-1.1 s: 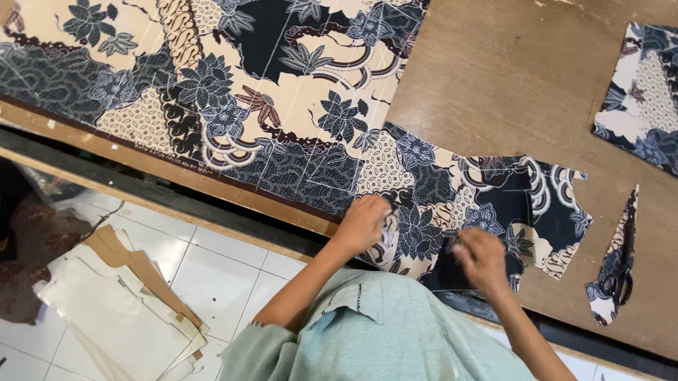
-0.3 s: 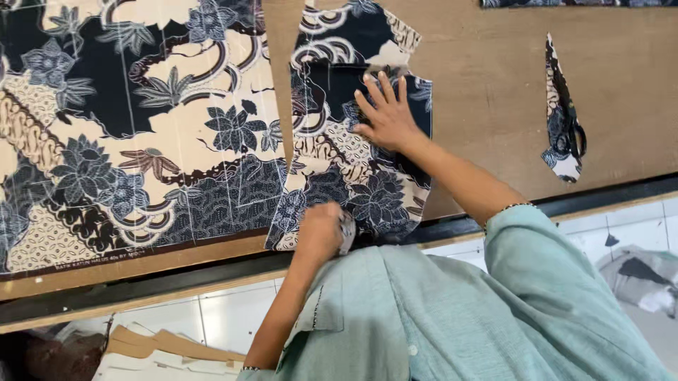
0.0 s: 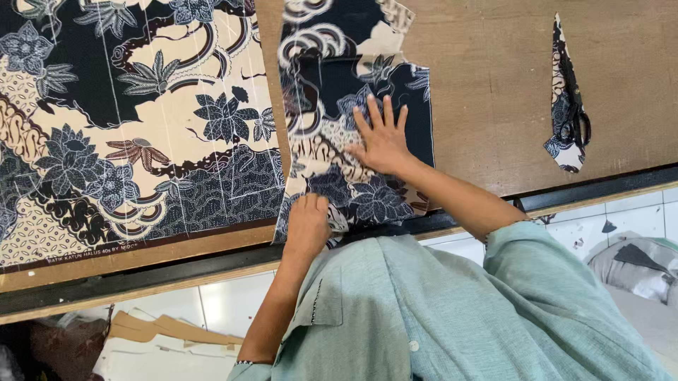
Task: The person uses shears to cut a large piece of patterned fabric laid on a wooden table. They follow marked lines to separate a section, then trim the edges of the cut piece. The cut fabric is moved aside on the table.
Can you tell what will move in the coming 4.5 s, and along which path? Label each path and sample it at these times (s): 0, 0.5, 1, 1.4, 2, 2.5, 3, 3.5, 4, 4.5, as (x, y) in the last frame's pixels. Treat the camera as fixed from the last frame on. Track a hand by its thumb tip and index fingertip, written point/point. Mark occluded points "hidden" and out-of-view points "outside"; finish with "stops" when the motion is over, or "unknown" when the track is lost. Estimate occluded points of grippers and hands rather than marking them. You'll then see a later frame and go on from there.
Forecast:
cut batik shirt panel: (355, 119) (351, 124) (353, 118) (347, 110) (361, 104) stops
small batik fabric piece: (337, 220) (342, 202) (338, 190) (291, 212) (234, 203) (210, 175) (230, 160) (238, 163) stops
left hand: (322, 216)/(324, 206) (330, 196)/(331, 188) (332, 204)/(335, 197) (251, 201)/(255, 205) (186, 197)/(186, 197) (172, 164)/(173, 163) (232, 166)/(234, 153) (331, 173)/(322, 152) stops
right hand: (345, 148)/(356, 108) (343, 77)/(344, 52) (328, 93)/(333, 45) (321, 87)/(318, 36) (391, 106)/(410, 61) (427, 136)/(448, 96) (424, 136)/(444, 95) (421, 131)/(441, 92) (423, 130)/(441, 92) (441, 234)/(396, 220)

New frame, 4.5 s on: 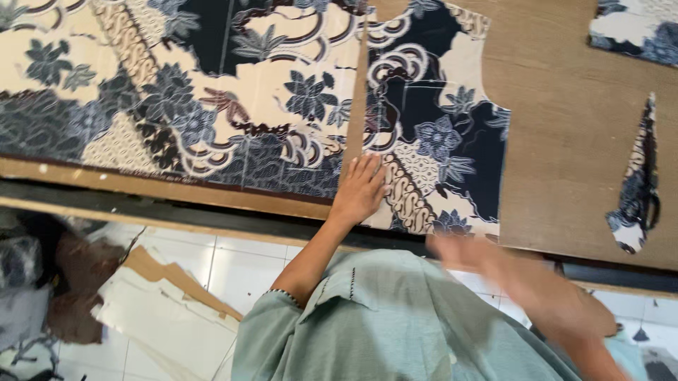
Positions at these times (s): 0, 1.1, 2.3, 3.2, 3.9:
right hand: (488, 273)/(443, 248) (525, 179)/(478, 144) (495, 209)/(519, 193) (494, 208)/(516, 193) (491, 215)/(514, 202)

